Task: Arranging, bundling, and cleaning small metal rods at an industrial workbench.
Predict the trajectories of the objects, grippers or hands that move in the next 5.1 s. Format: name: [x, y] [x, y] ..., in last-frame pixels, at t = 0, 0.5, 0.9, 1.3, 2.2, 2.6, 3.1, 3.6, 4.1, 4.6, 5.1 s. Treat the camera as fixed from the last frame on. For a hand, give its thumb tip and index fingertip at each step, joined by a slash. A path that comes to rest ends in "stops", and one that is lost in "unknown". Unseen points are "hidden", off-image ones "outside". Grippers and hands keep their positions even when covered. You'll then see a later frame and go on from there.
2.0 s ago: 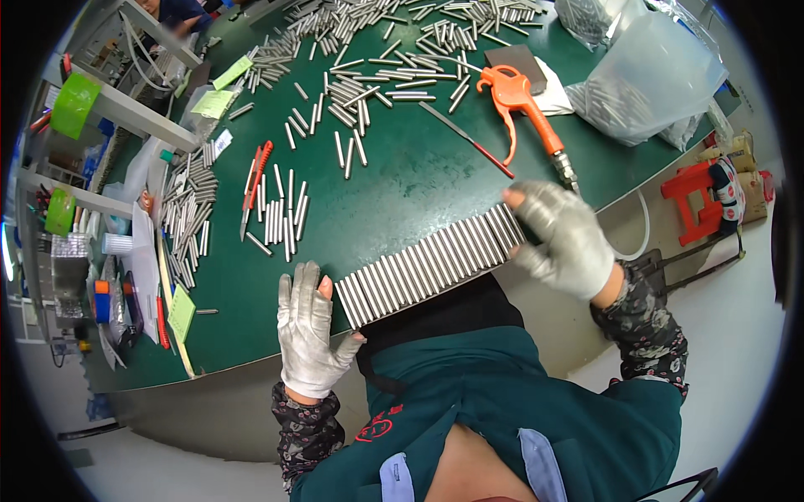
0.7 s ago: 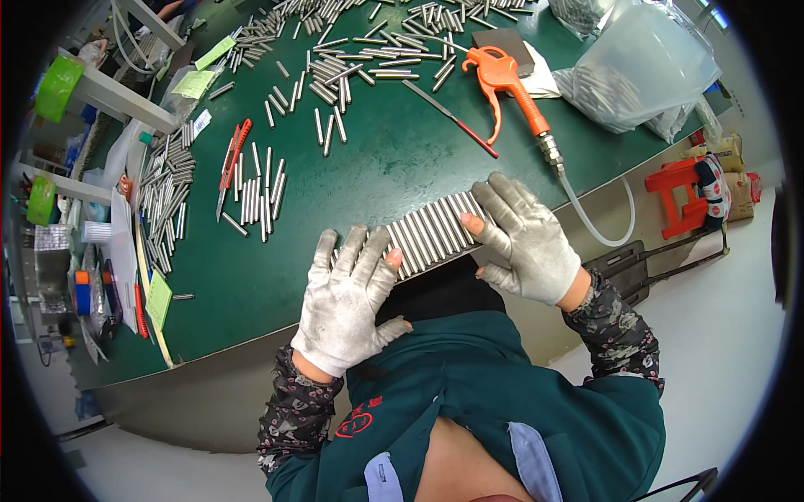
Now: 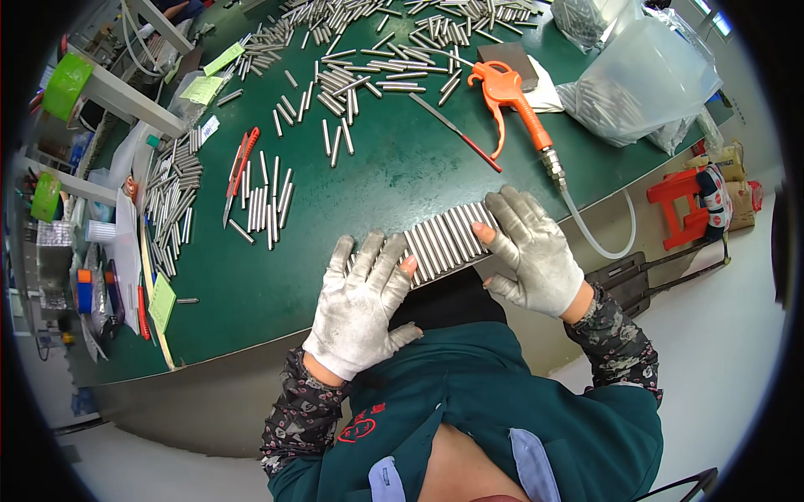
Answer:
batch of metal rods: [433, 246] [432, 241] [438, 256] [433, 242] [426, 244] [429, 245] [430, 246] [441, 244] [432, 249] [433, 254] [410, 259]
left hand: [409, 336]/[411, 258] [413, 332]/[418, 251] [444, 314]/[470, 221] [437, 291]/[449, 191] [428, 278]/[426, 197] [428, 283]/[434, 209] [426, 279]/[436, 211] [442, 291]/[464, 190] [422, 297]/[437, 202] [426, 294]/[435, 206] [387, 319]/[380, 247]
right hand: [482, 283]/[471, 221] [476, 308]/[461, 251] [477, 309]/[461, 250] [477, 308]/[462, 252] [460, 277]/[459, 234] [470, 258]/[479, 232] [473, 248]/[488, 233] [455, 272]/[477, 198] [463, 283]/[457, 203] [450, 279]/[434, 214] [450, 293]/[416, 223]

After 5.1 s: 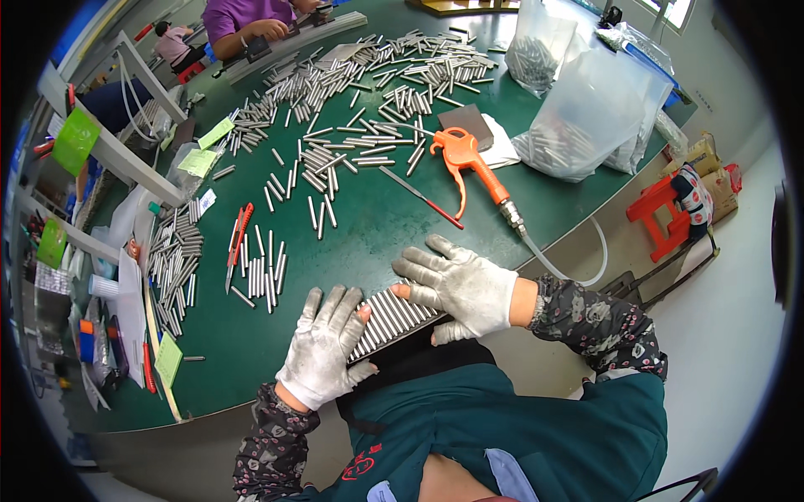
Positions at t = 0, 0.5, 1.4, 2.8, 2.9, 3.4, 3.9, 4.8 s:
batch of metal rods: [393, 316] [407, 307] [399, 311] [410, 290] [414, 286] [391, 331] [389, 317] [424, 281]
white cloth: [500, 144] [501, 163] [472, 96] [339, 344] [335, 338] [319, 314] [344, 270] [316, 331]
left hand: [378, 371]/[366, 307] [378, 374]/[366, 308] [378, 374]/[357, 306] [354, 363]/[351, 363] [353, 363]/[350, 363] [359, 365]/[351, 357] [374, 388]/[366, 353] [377, 370]/[379, 361]
right hand: [432, 342]/[395, 284] [476, 145]/[448, 110] [472, 95]/[467, 78] [341, 339]/[322, 314] [338, 337]/[323, 313] [320, 303]/[321, 273] [365, 281]/[354, 250] [329, 334]/[323, 317]

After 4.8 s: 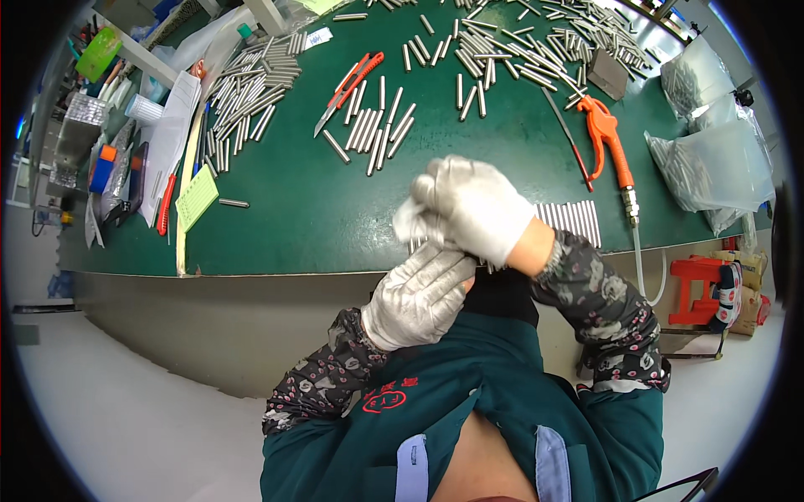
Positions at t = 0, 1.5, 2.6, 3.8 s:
batch of metal rods: [550, 218] [479, 237] [492, 234] [494, 252]
white cloth: [416, 220] [524, 188] [580, 208] [508, 227]
left hand: [457, 289]/[465, 281] [469, 330]/[509, 295] [451, 296]/[457, 194] [486, 278]/[488, 194]
right hand: [423, 229]/[426, 208] [529, 193]/[528, 177] [584, 201]/[583, 188] [518, 209]/[523, 192]

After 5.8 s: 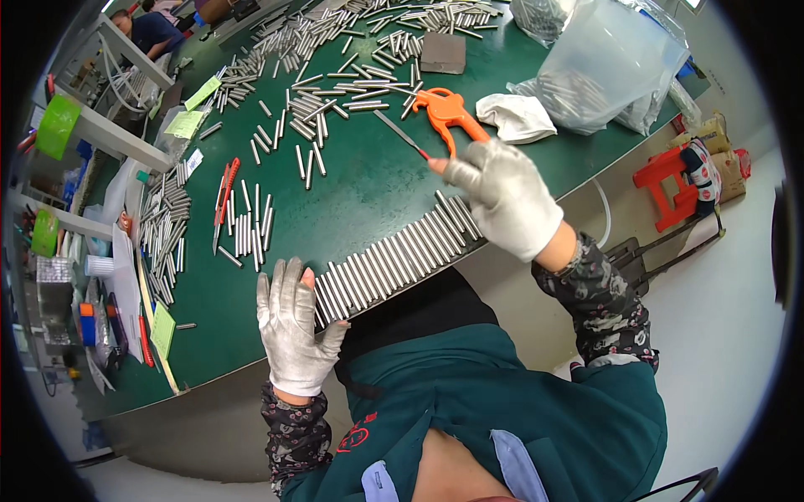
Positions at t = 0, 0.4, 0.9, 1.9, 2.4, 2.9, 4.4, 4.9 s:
batch of metal rods: [396, 261] [387, 264] [379, 271] [378, 270] [361, 282] [361, 280] [367, 274] [367, 270]
red-handled metal file: [407, 139] [407, 139] [407, 139] [398, 145] [393, 146] [392, 150] stops
left hand: [352, 319]/[310, 266] [342, 313]/[300, 263] [340, 331]/[295, 280] [326, 335]/[297, 307] [338, 336]/[319, 300] [338, 331]/[323, 296] [362, 305]/[337, 243] [345, 314]/[308, 267]
right hand: [469, 188]/[441, 170] [464, 213]/[436, 201] [446, 302]/[422, 237] [458, 215]/[428, 191] [413, 263]/[394, 243] [408, 258]/[385, 239] [380, 315]/[363, 236] [390, 266]/[387, 216]

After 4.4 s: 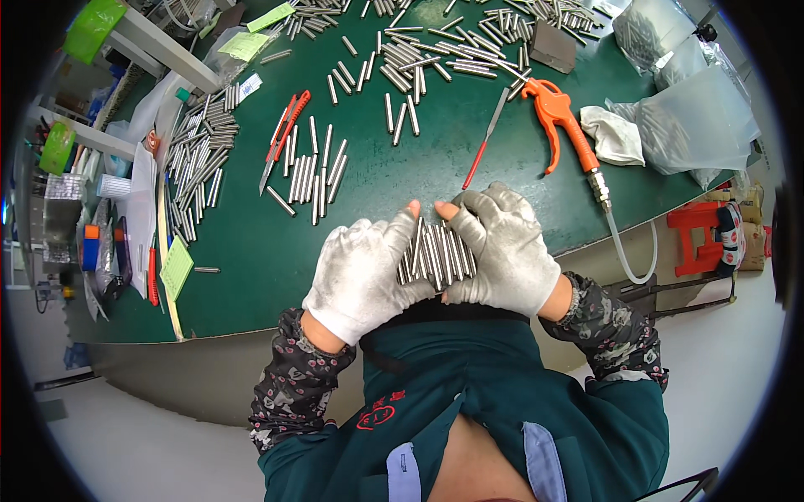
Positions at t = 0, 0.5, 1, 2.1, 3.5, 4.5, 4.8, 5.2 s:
batch of metal rods: [437, 254] [440, 250] [433, 261] [452, 328] [379, 176] [390, 175] stops
left hand: [421, 285]/[411, 213] [400, 291]/[371, 232] [434, 289]/[424, 259] [434, 313]/[460, 277] [421, 202]/[420, 156] [405, 186]/[389, 138] [407, 188]/[390, 138] [425, 191]/[408, 138]
right hand: [441, 300]/[443, 213] [471, 253]/[474, 198] [429, 272]/[417, 229] [443, 334]/[429, 296] [406, 210]/[368, 135] [417, 191]/[394, 144] [417, 191]/[396, 143] [413, 174]/[402, 141]

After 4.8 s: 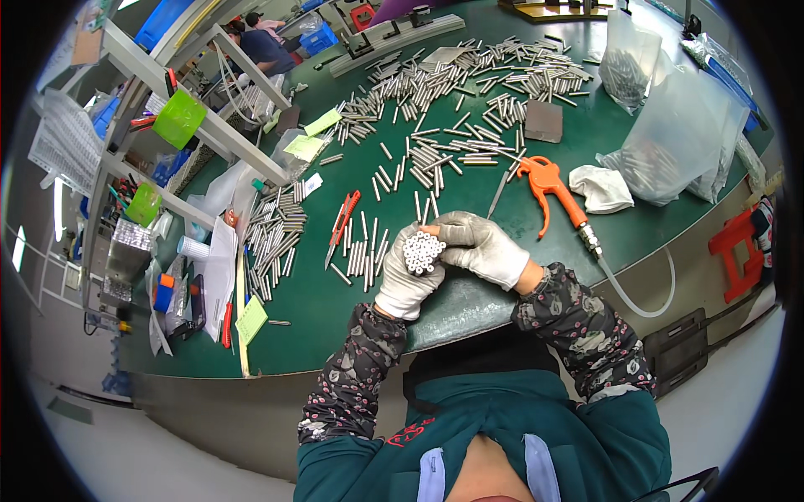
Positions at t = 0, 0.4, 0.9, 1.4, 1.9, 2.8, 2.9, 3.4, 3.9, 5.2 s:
batch of metal rods: [422, 252] [424, 252] [442, 265] [442, 254] [444, 254] [446, 256] [445, 257] [447, 253] [444, 378] [454, 389]
brown sanding block: [543, 122] [543, 122] [515, 124] [479, 128] [487, 183] [548, 132] [570, 129] [572, 148] [572, 148] hidden
orange air blow gun: [551, 186] [551, 186] [551, 186] [551, 186] [551, 186] [551, 186] [551, 186] [549, 182] [592, 194] [545, 375]
left hand: [439, 264]/[421, 225] [451, 264]/[434, 224] [457, 278]/[444, 242] [457, 273]/[446, 235] [458, 274]/[449, 235] [458, 274]/[448, 236] [458, 274]/[448, 236] [457, 273]/[449, 234] [450, 387]/[450, 352] [460, 395]/[459, 374]
right hand: [439, 265]/[420, 230] [433, 252]/[425, 228] [500, 127]/[525, 106] [496, 158]/[486, 121] [489, 231]/[470, 191] [551, 159]/[550, 135] [567, 152]/[570, 128] [555, 197]/[571, 189] [586, 220]/[572, 195] [552, 386]/[567, 377]

